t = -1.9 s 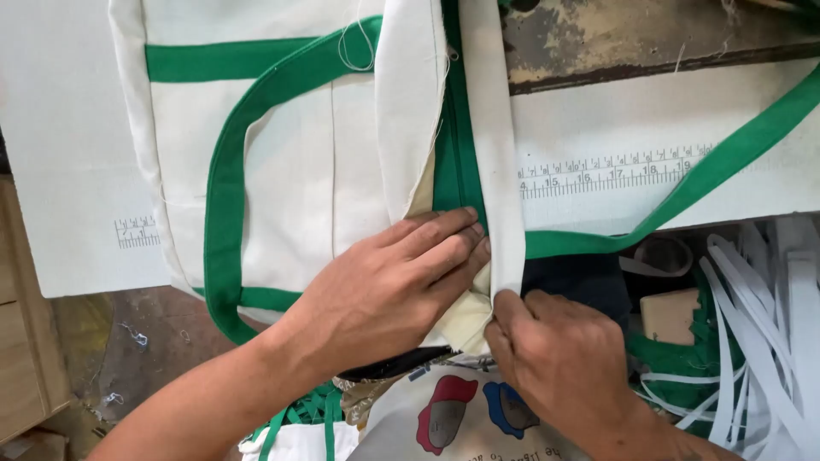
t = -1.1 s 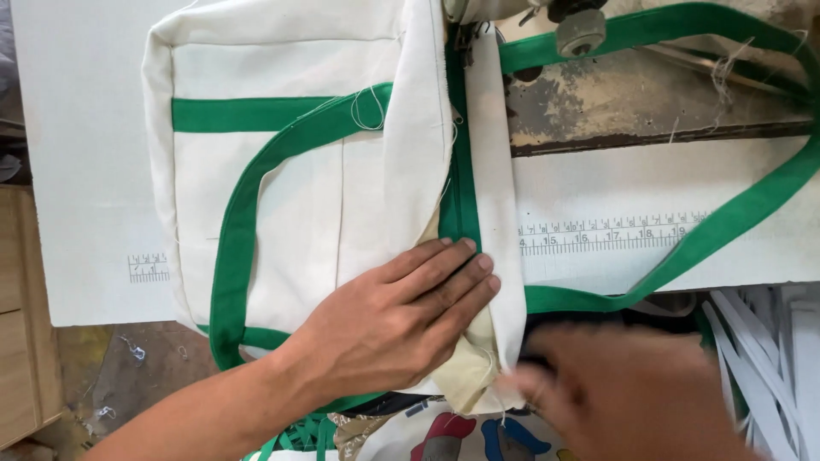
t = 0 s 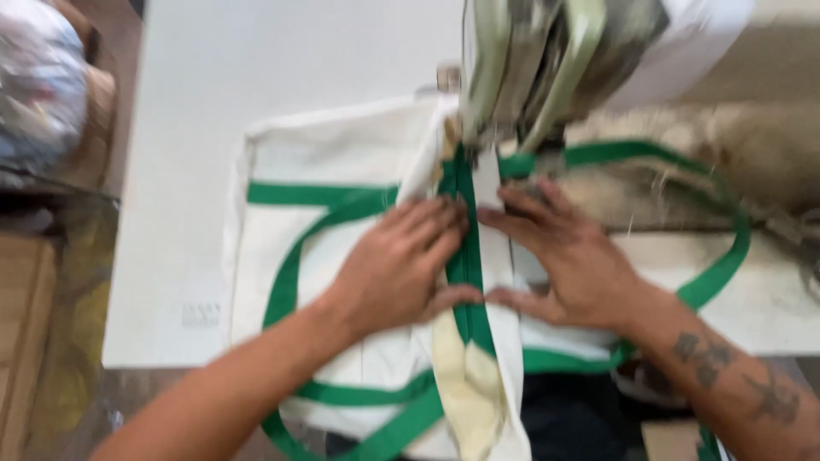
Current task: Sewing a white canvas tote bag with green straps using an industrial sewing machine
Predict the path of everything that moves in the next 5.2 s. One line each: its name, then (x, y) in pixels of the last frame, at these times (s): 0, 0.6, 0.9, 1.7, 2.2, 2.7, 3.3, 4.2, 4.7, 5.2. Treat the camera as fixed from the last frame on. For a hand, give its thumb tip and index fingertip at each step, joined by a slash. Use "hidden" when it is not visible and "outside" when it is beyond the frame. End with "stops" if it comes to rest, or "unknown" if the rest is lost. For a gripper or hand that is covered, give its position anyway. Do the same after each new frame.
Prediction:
white canvas tote bag with green straps: (378, 275) (370, 254) (372, 263) (371, 239) (373, 230) (378, 235) (372, 238) (368, 230) (373, 237) (372, 230)
left hand: (486, 299)/(467, 223) (482, 303)/(480, 235) (478, 299)/(479, 234) (469, 260)/(474, 196) (462, 241)/(473, 179) (500, 368)/(485, 301) (486, 375)/(491, 306) (488, 370)/(484, 300) (479, 365)/(477, 284) (466, 351)/(484, 286)
right hand: (491, 296)/(480, 211) (485, 291)/(474, 207) (486, 290)/(474, 210) (484, 257)/(472, 184) (484, 239)/(467, 165) (518, 356)/(538, 362) (509, 361)/(530, 372) (489, 391)/(507, 379) (492, 332)/(487, 276) (493, 339)/(482, 274)

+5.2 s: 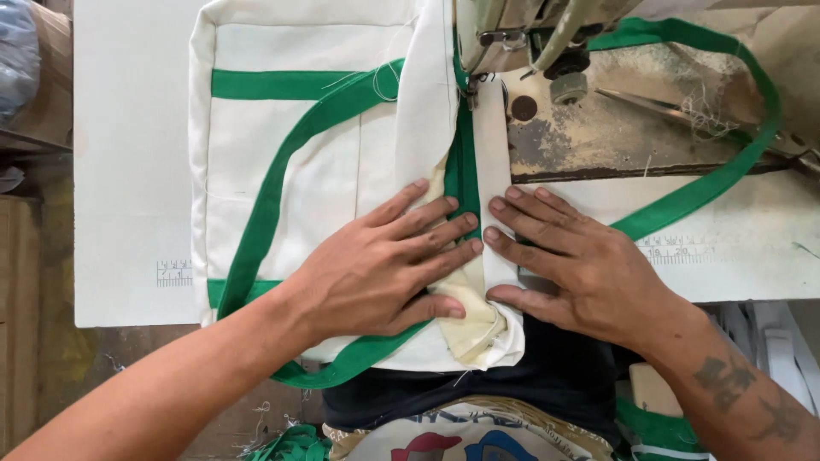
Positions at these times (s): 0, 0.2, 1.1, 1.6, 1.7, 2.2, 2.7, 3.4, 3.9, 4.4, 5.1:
white canvas tote bag with green straps: (359, 182) (351, 175) (337, 80) (335, 74) (332, 72) (339, 74) (337, 78) (331, 48) (333, 45) (335, 37) (311, 106)
left hand: (464, 313)/(484, 243) (461, 302)/(481, 235) (444, 198)/(474, 140) (439, 183)/(470, 124) (442, 185)/(469, 126) (454, 194)/(470, 134) (452, 201)/(473, 144) (444, 167)/(462, 130) (447, 160)/(473, 122) (427, 159)/(459, 107) (346, 362)/(505, 255)
right hand: (493, 299)/(482, 230) (494, 290)/(478, 222) (485, 197)/(472, 139) (484, 183)/(469, 123) (478, 180)/(472, 133) (494, 193)/(480, 152) (491, 189)/(476, 146) (497, 157)/(472, 107) unknown

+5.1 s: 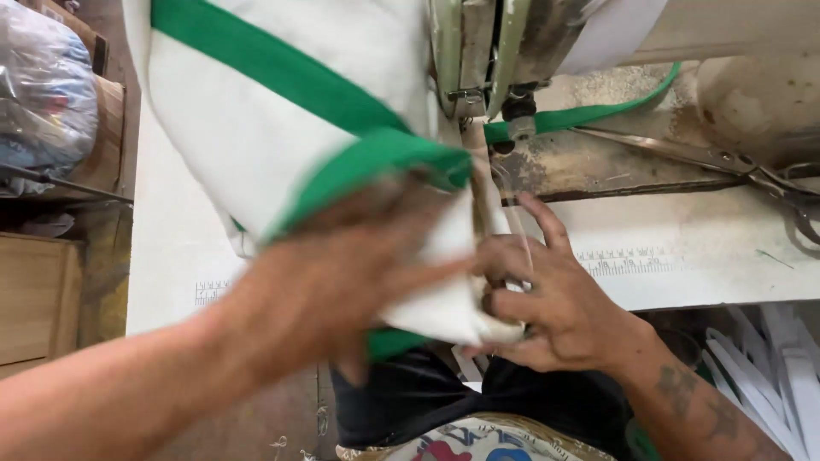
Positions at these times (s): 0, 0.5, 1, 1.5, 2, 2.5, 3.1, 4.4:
white canvas tote bag with green straps: (327, 147) (291, 221) (319, 230) (324, 234) (340, 230) (334, 228) (325, 225) (305, 162)
left hand: (356, 357)/(482, 256) (424, 300)/(482, 256) (438, 227)/(436, 221) (434, 260)/(455, 236) (460, 244)/(484, 188) (456, 252)/(456, 191) (447, 255)/(466, 199) (364, 277)/(386, 225)
right hand: (490, 357)/(472, 304) (440, 394)/(460, 341) (540, 268)/(564, 255) (503, 276)/(523, 304) (471, 276)/(515, 279) (470, 241)/(465, 188) (471, 245)/(466, 188) (497, 247)/(509, 222)

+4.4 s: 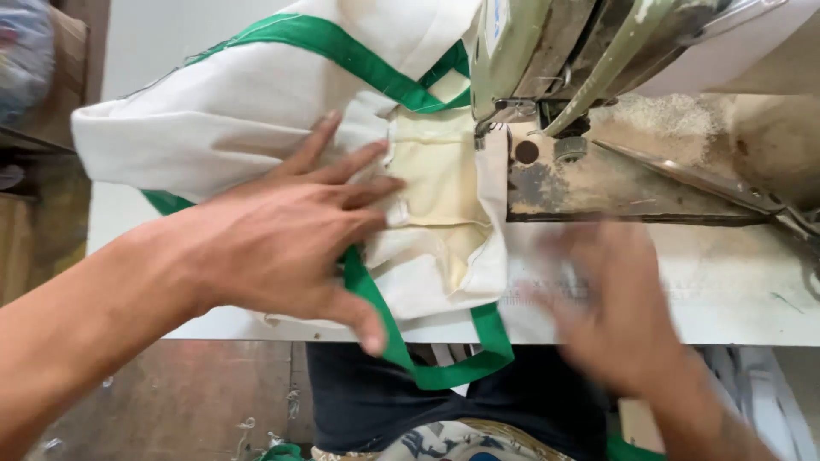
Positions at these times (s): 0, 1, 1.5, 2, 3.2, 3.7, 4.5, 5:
white canvas tote bag with green straps: (314, 160) (370, 303) (350, 296) (349, 286) (339, 286) (334, 282) (326, 254) (377, 291)
left hand: (378, 307)/(398, 237) (450, 309)/(458, 221) (472, 319)/(496, 248) (468, 320)/(510, 245) (453, 322)/(495, 234) (444, 320)/(493, 236) (446, 459)/(464, 386) outside/(521, 421)
right hand: (518, 273)/(530, 244) (539, 328)/(563, 350) (495, 352)/(504, 336) (501, 356)/(502, 344) (490, 278)/(499, 218) (484, 283)/(496, 219) (491, 236)/(488, 163) (504, 374)/(525, 353)

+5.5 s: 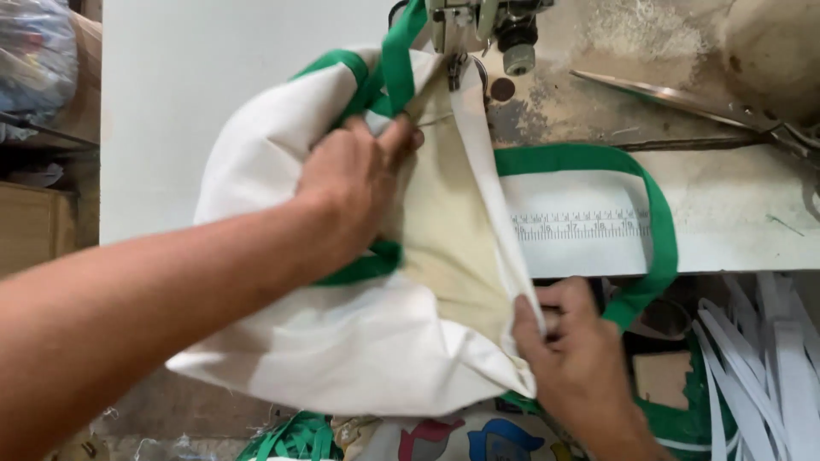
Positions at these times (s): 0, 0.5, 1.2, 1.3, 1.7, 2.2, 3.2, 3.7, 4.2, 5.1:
white canvas tote bag with green straps: (365, 243) (350, 236) (348, 232) (342, 230) (335, 227) (329, 219) (330, 185) (335, 189) (332, 204) (314, 235)
left hand: (372, 176)/(416, 143) (418, 233)/(459, 165) (436, 234)/(486, 174) (432, 238)/(480, 176) (418, 235)/(455, 158) (440, 185)/(451, 132) (436, 169)/(466, 104) (335, 346)/(389, 202) (383, 186)/(331, 128) (309, 272)/(369, 210)
right hand: (520, 308)/(534, 306) (496, 334)/(509, 329) (508, 195)/(514, 155) (486, 207)/(496, 155) (453, 219)/(455, 140) (458, 224)/(456, 103) (461, 184)/(460, 70) (465, 331)/(496, 331) (472, 303)/(497, 272) (420, 316)/(423, 335)

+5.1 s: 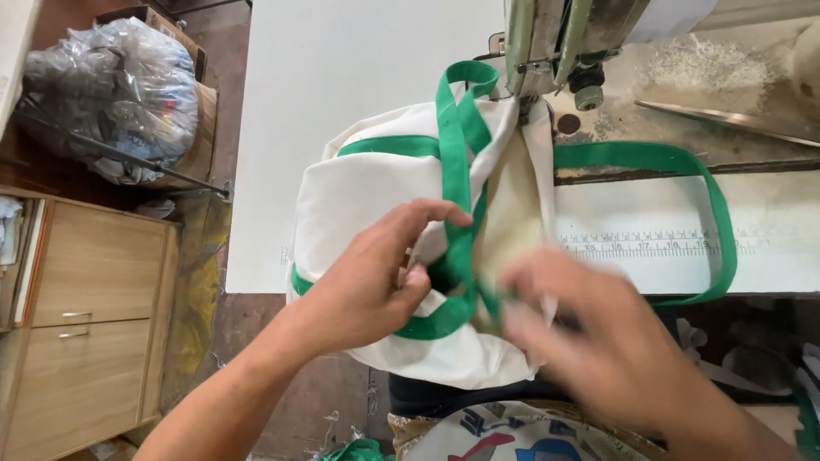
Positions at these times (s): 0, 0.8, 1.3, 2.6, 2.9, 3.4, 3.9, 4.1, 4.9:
white canvas tote bag with green straps: (423, 243) (446, 267) (444, 268) (433, 243) (438, 248) (436, 246) (438, 242) (443, 251) (449, 241)
left hand: (415, 274)/(467, 224) (444, 368)/(480, 312) (517, 324)/(488, 262) (438, 286)/(413, 248) (488, 341)/(411, 260) (510, 324)/(498, 302) (491, 332)/(484, 310) (505, 349)/(498, 326) (538, 330)/(524, 301)
right hand: (512, 311)/(514, 330) (537, 338)/(548, 327) (498, 345)/(507, 340) (573, 417)/(597, 436) (581, 312)/(612, 303) (578, 317)/(594, 305) (536, 346)/(562, 303) (570, 357)/(583, 312) (548, 345)/(578, 305)

